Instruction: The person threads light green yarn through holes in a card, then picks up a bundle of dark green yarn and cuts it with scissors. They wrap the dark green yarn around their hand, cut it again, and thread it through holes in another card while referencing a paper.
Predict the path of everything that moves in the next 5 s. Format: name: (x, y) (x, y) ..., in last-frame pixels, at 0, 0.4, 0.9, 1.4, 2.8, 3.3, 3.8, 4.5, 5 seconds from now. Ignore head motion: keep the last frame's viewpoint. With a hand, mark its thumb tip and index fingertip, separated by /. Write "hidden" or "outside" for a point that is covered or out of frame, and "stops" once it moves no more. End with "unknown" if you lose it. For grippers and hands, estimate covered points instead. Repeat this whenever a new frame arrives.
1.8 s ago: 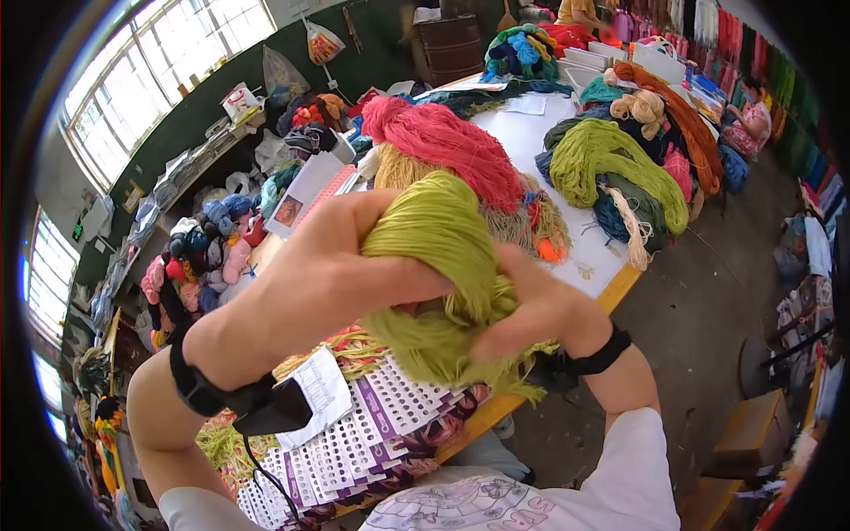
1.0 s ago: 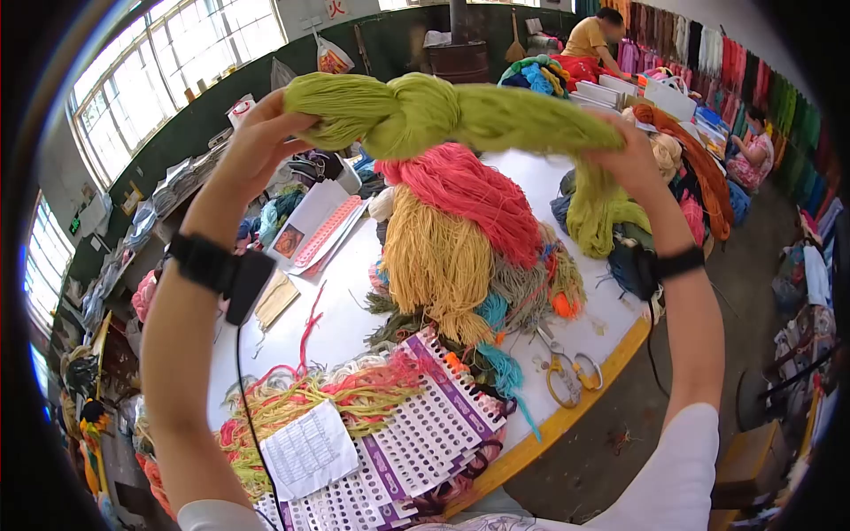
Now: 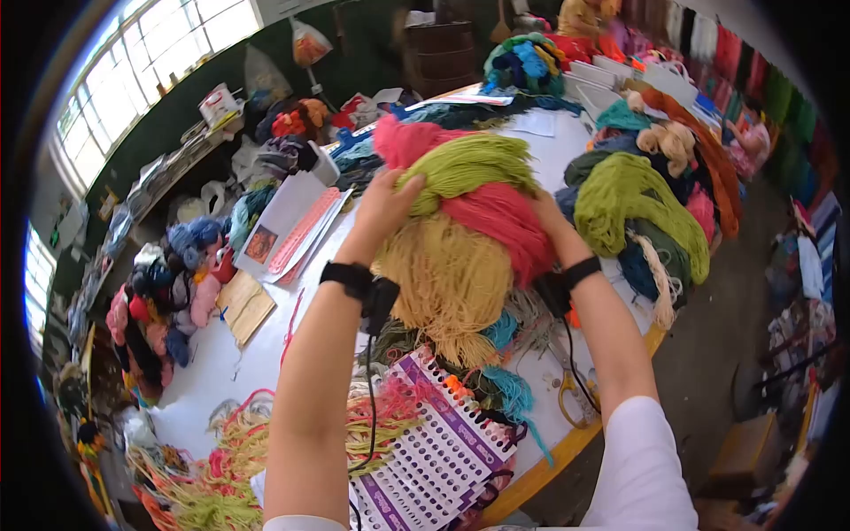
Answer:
light green knotted yarn bundle: (467, 162) (476, 164) (469, 163) (469, 162) (481, 148) stops
light green yarn skein: (635, 192) (650, 198) (652, 190) (654, 128) (571, 261) stops
dark green yarn skein: (664, 250) (664, 250) (664, 250) (664, 250) (770, 158) hidden hidden (673, 507) (722, 509)
left hand: (422, 179)/(407, 173) (413, 183)/(396, 177) (410, 191)/(391, 183) (403, 195)/(387, 188) (455, 222)/(400, 173) unknown
right hand: (514, 187)/(510, 183) (627, 200)/(631, 192) (676, 168)/(673, 167) (666, 7)/outside unknown

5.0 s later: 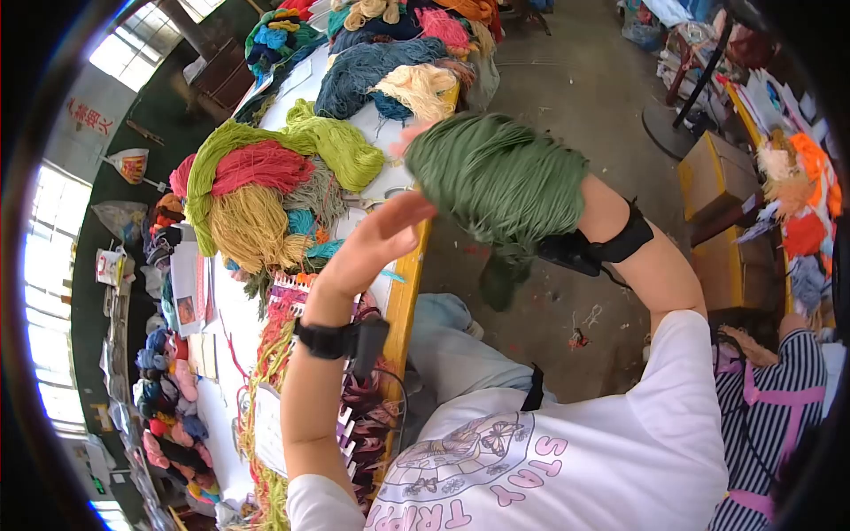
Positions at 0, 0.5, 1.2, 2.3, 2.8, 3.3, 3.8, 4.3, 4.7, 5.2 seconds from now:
dark green yarn skein: (498, 183) (511, 141) (507, 203) (490, 252) (459, 285) (487, 234) (505, 186) (472, 237) (478, 246) (466, 234)
left hand: (416, 239)/(428, 196) (469, 251)/(544, 220) (362, 435)/(380, 405) (491, 267)/(506, 270) (432, 339)/(484, 307) (363, 399)/(396, 349) (406, 348)/(415, 325) (456, 349)/(473, 339) (451, 328)/(470, 286) (446, 310)/(460, 275)
right hand: (454, 193)/(411, 144) (487, 107)/(438, 78) (586, 93)/(574, 51) (477, 245)/(461, 249) (450, 265)/(433, 254) (559, 101)/(532, 76) (572, 68)/(535, 36) (428, 230)/(389, 205) (445, 229)/(412, 185) (448, 222)/(420, 194)

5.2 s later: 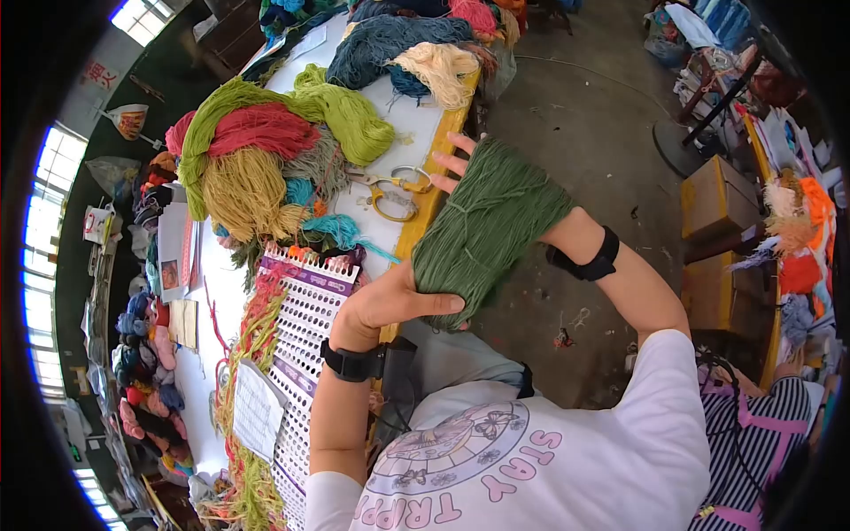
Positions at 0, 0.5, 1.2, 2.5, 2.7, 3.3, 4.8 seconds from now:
dark green yarn skein: (489, 228) (510, 246) (500, 249) (450, 295) (464, 315) (455, 284) (473, 274)
yellow-handled scissors: (390, 191) (390, 191) (390, 191) (390, 191) (390, 190) (497, 230) (485, 320)
left hand: (459, 307)/(475, 270) (421, 353)/(434, 331) (349, 377)/(354, 329) (468, 286)/(474, 295) (484, 296)/(488, 306) (475, 281)/(478, 289) (476, 275)/(461, 291)
right hand: (466, 212)/(441, 179) (530, 174)/(515, 137) (562, 165)/(551, 127) (506, 272)/(501, 273) (423, 197)/(424, 191) (509, 243)/(497, 218) (503, 332)/(478, 330)

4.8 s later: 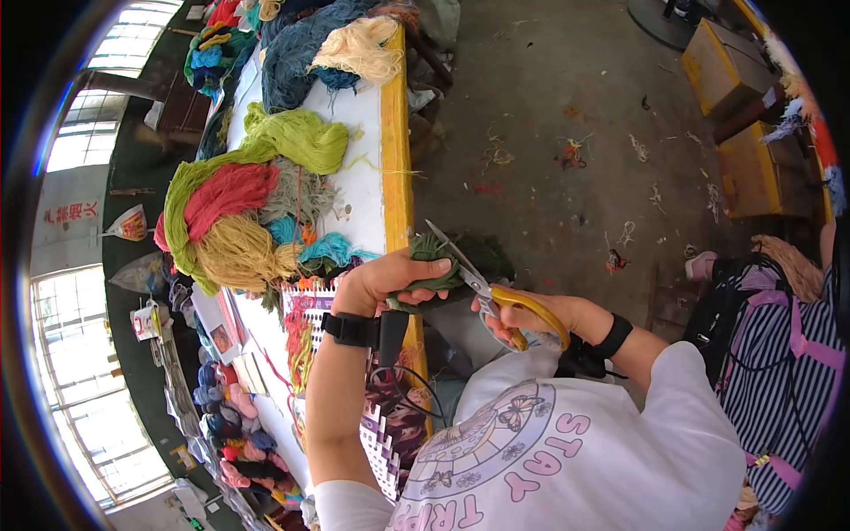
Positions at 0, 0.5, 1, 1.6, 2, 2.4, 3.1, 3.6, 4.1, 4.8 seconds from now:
dark green yarn skein: (449, 262) (454, 263) (454, 267) (447, 250) (444, 256) (440, 267) (448, 271) (434, 269) (408, 251) (352, 198)
yellow-handled scissors: (494, 295) (487, 294) (487, 295) (490, 289) (489, 294) (485, 296) (481, 295) (484, 297) (501, 239) (445, 181)
left hand: (451, 262)/(444, 283) (452, 278)/(441, 301) (455, 285)/(446, 299) (437, 248)/(443, 270) (424, 254)/(423, 273) (421, 246)/(422, 268) (433, 256)/(424, 273) (413, 242)/(427, 258) (368, 214)/(418, 235) (274, 188)/(339, 150)
right hand: (499, 317)/(481, 314) (481, 311)/(478, 318) (478, 309)/(494, 322) (510, 280)/(473, 315) (484, 307)/(483, 324) (478, 317)/(474, 320) (468, 306)/(466, 322) (501, 289)/(469, 324) (493, 253)/(487, 270) (386, 246)/(373, 204)

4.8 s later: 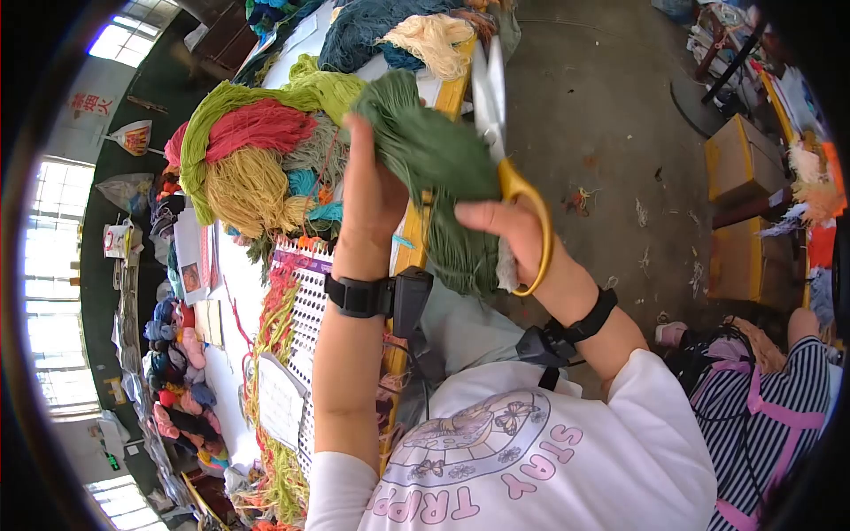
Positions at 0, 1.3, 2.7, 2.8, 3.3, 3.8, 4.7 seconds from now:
dark green yarn skein: (436, 159) (422, 235) (443, 235) (456, 225) (478, 168) (443, 219) (432, 228)
yellow-handled scissors: (505, 179) (525, 271) (541, 169) (485, 199) (545, 73) (553, 254) (520, 254)
left hand: (363, 121)/(428, 116) (437, 254)/(455, 232) (391, 172)/(430, 155) (400, 153)/(430, 145) (451, 260)/(516, 237) (476, 240)/(482, 206) (444, 249)/(455, 220)
right hand: (463, 210)/(454, 172) (550, 264)/(514, 300) (543, 200)/(516, 168) (505, 233)/(469, 197) (518, 50)/(487, 59) (595, 253)/(540, 282) (546, 244)/(509, 284)

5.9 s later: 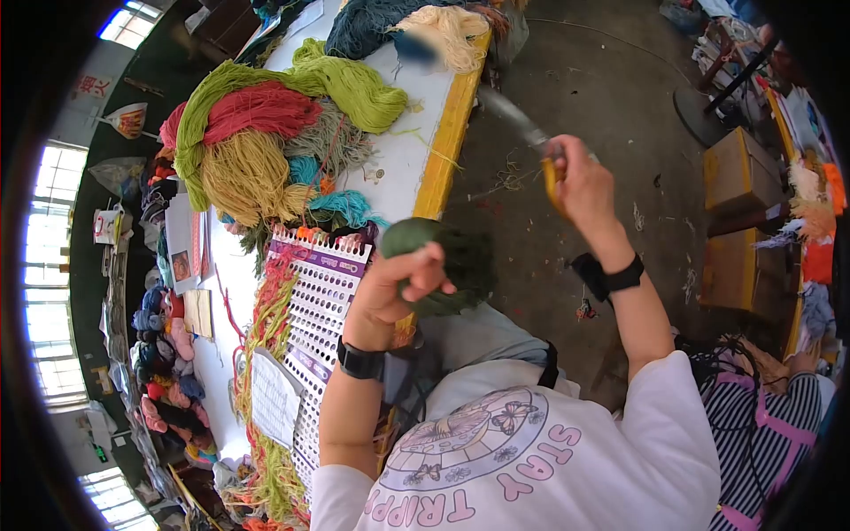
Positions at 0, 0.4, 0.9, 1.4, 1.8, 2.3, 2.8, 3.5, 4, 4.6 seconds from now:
dark green yarn skein: (436, 263) (271, 250) (341, 277) (333, 276) (330, 275) (333, 272) (326, 279) (311, 278) (264, 303) (207, 500)
yellow-handled scissors: (542, 149) (562, 199) (442, 288) (414, 309) (398, 309) (387, 305) (425, 154) (427, 97) stops
left hand: (422, 255)/(437, 244) (90, 301)/(90, 253) (342, 277)/(337, 275) (314, 281)/(322, 275) (315, 287)/(324, 269) (317, 287)/(327, 268) (296, 288)/(314, 266) (281, 278)/(292, 268) (152, 329)/(153, 327) unknown
right hand: (563, 176)/(563, 148) (545, 206)/(553, 199) (443, 290)/(437, 305) (414, 294)/(410, 334) (397, 286)/(390, 332) (393, 279)/(374, 327) (393, 160)/(413, 148) (340, 305)/(335, 301) (375, 302)/(378, 290) (469, 213)/(474, 198)

